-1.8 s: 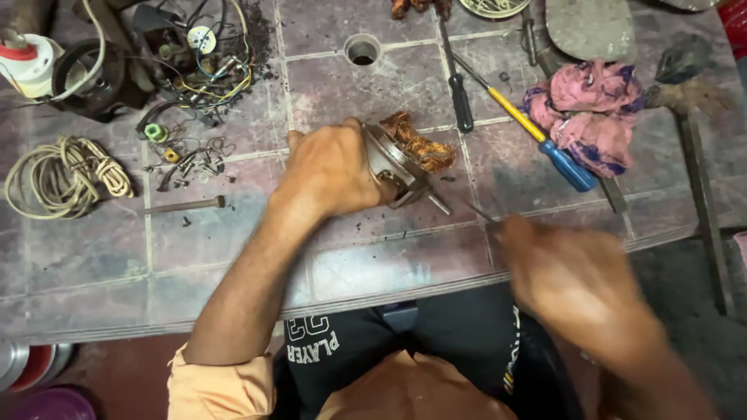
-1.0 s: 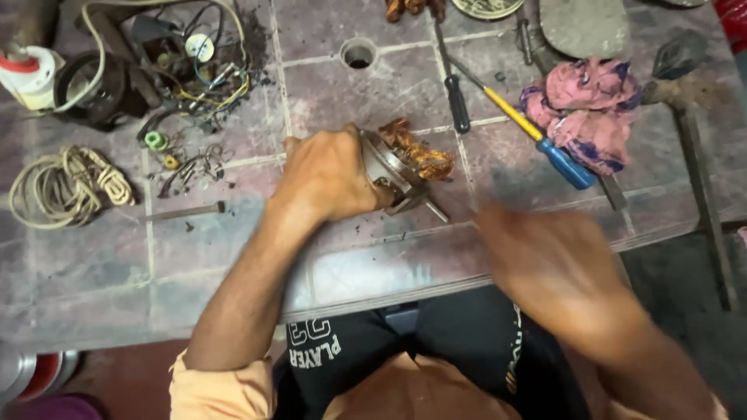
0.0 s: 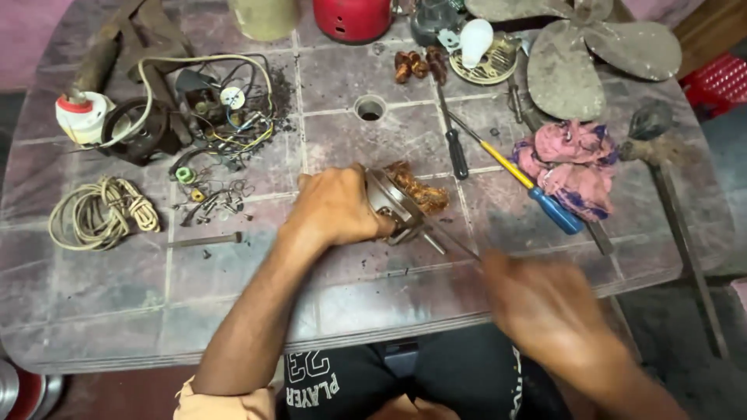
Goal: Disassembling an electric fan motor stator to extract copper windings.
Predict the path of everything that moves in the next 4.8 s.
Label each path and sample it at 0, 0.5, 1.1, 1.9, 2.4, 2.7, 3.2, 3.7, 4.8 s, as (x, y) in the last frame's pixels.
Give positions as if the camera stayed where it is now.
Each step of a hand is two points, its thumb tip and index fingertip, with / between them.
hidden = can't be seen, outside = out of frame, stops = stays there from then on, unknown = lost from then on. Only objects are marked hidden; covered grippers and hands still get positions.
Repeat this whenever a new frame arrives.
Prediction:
long rusty saw blade: (449, 237) (457, 240) (450, 231) (451, 230) (449, 227) (383, 174) (380, 169) (424, 112) (338, 143)
left hand: (394, 225)/(354, 196) (389, 226)/(355, 195) (390, 223)/(357, 188) (397, 221)/(354, 193) (395, 222)/(355, 194) (398, 219)/(356, 187) (393, 222)/(358, 186) (382, 223)/(365, 165) (387, 233)/(381, 166)
right hand: (499, 284)/(502, 275) (503, 285)/(506, 272) (479, 278)/(492, 262) (499, 283)/(496, 259) (499, 277)/(498, 257) (440, 220)/(446, 223) (450, 235)/(463, 237) (430, 156)/(432, 150) (412, 210)/(421, 201)

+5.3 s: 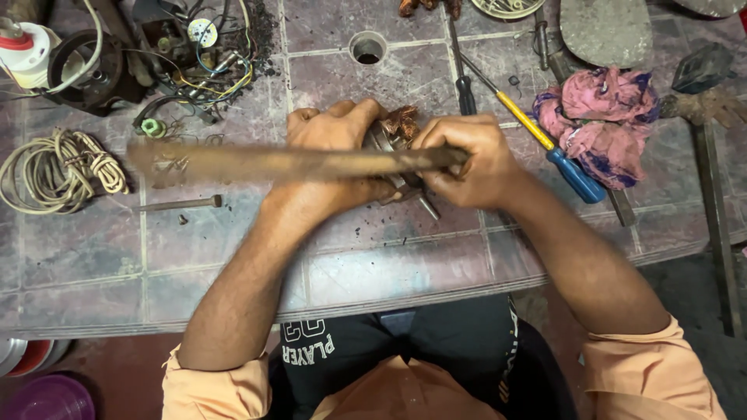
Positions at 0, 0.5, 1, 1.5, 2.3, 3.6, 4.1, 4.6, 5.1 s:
long rusty saw blade: (292, 162) (286, 144) (514, 33) (503, 25) (422, 109) (255, 84) (415, 130) (265, 56) (258, 57)
small pale insulation strip: hidden hidden (439, 136) (223, 32) hidden hidden hidden hidden hidden
left hand: (390, 193)/(377, 124) (390, 194)/(380, 121) (431, 163)/(428, 120) (215, 35)/(207, 28) (367, 184)/(365, 104) (366, 182)/(376, 118) stops
right hand: (421, 172)/(428, 160) (440, 160)/(435, 150) (458, 137)/(478, 117) (461, 121)/(467, 98) (419, 156)/(430, 141) (397, 181)/(410, 157) (414, 168)/(428, 152) (408, 165)/(418, 155) (405, 169)/(410, 154)

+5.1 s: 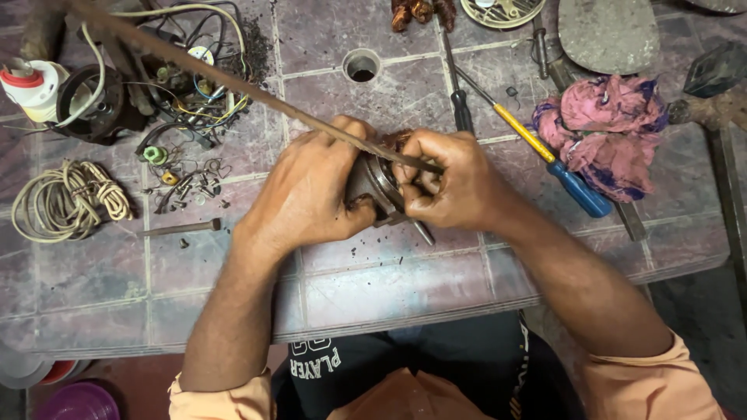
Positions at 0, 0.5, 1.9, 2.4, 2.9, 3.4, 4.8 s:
long rusty saw blade: (245, 89) (374, 68) (481, 47) (406, 70) (361, 86) (357, 89) (387, 72)
left hand: (366, 205)/(366, 142) (366, 209)/(371, 136) (178, 74)/(150, 42) (371, 198)/(364, 141) (375, 216)/(379, 148) (372, 209)/(368, 143) (361, 203)/(366, 144)
right hand: (403, 189)/(407, 175) (412, 180)/(425, 167) (440, 142)/(457, 123) (419, 175)/(430, 157) (414, 182)/(422, 168) (403, 198)/(425, 165) (404, 177)/(420, 162)

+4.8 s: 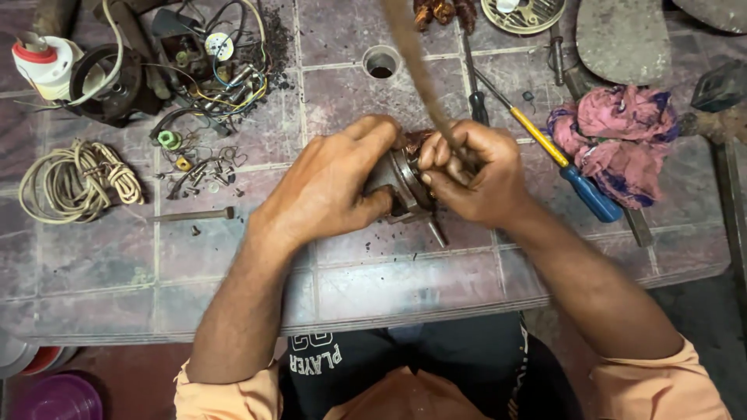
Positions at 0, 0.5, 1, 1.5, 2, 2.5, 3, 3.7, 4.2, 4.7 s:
metal fan motor stator with copper windings: (399, 177) (400, 186) (393, 183) (404, 179) (400, 176) (400, 176) (400, 176) (400, 178) (408, 174) (413, 162)
long rusty saw blade: (418, 70) (288, 141) (400, 144) (555, 59) (514, 60) (491, 55) (536, 63) (505, 70) (526, 58) (466, 157)
small dark insulation strip: hidden hidden hidden (461, 160) (427, 156) hidden hidden hidden hidden hidden
left hand: (383, 198)/(393, 139) (384, 201)/(394, 151) (384, 205)/(400, 138) (409, 229)/(414, 138) (419, 161)/(417, 149) (206, 64)/(191, 50) (378, 198)/(358, 105) (408, 228)/(398, 134) (413, 240)/(385, 131) (417, 222)/(381, 143)
right hand: (425, 175)/(443, 161) (422, 177)/(433, 169) (425, 179)/(431, 169) (487, 146)/(501, 133) (448, 159)/(469, 152) (448, 138)/(462, 122) (523, 106)/(495, 106) (487, 125)/(481, 122) (514, 109)/(500, 96) (532, 299)/(537, 258)

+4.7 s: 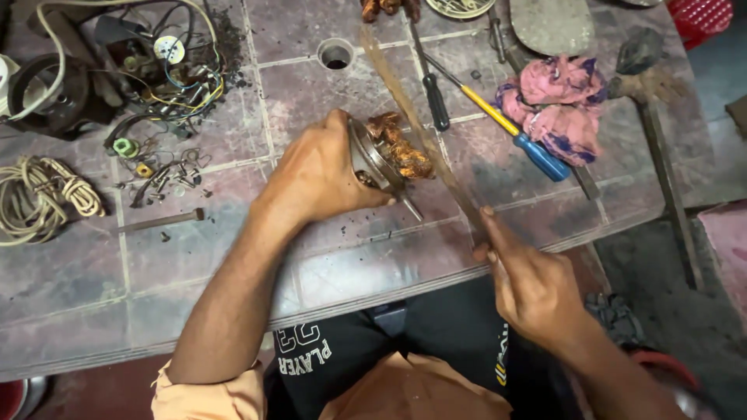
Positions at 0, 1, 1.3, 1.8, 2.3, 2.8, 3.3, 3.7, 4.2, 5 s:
metal fan motor stator with copper windings: (376, 154) (383, 157) (382, 153) (383, 151) (384, 157) (384, 158) (372, 156) (376, 154) (385, 166) (376, 158)
long rusty saw blade: (420, 131) (420, 198) (359, 111) (378, 133) (391, 149) (414, 176) (429, 194) (423, 179) (387, 145) (357, 114)
left hand: (386, 199)/(343, 132) (388, 217)/(335, 123) (385, 201)/(340, 125) (395, 188)/(336, 127) (398, 190)/(336, 128) (391, 188)/(339, 129) (377, 192)/(326, 139) (386, 191)/(333, 135) (387, 206)/(341, 143) (377, 198)/(335, 137)
right hand: (498, 253)/(494, 209) (508, 302)/(470, 238) (449, 216)/(416, 155) (468, 228)/(466, 210) (457, 235)/(449, 196) (471, 223)/(469, 215) (500, 248)/(497, 238) (505, 257)/(508, 246) (469, 227)/(465, 197) (429, 186)/(438, 206)

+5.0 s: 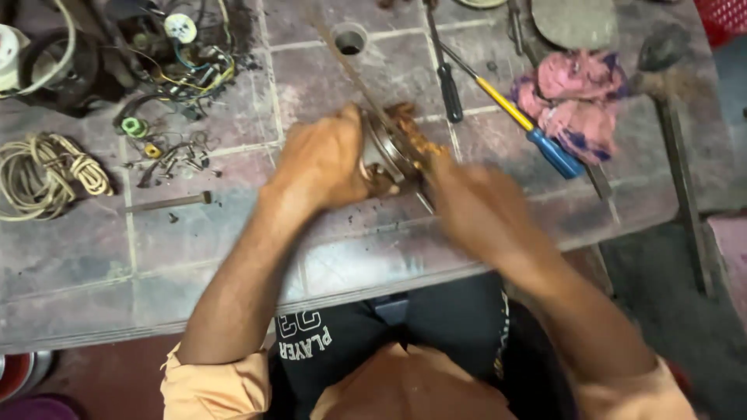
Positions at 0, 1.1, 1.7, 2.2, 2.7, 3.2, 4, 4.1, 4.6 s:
long rusty saw blade: (371, 99) (354, 80) (345, 77) (347, 77) (375, 114) (413, 156) (363, 87) (397, 133) (381, 110)
right hand: (440, 176)/(448, 198) (433, 167)/(440, 175) (435, 157)/(434, 150) (434, 165)/(428, 142) (456, 202)/(454, 191) (480, 230)/(488, 223) (441, 172)/(440, 170) (478, 228)/(478, 221) (454, 187)/(447, 178)

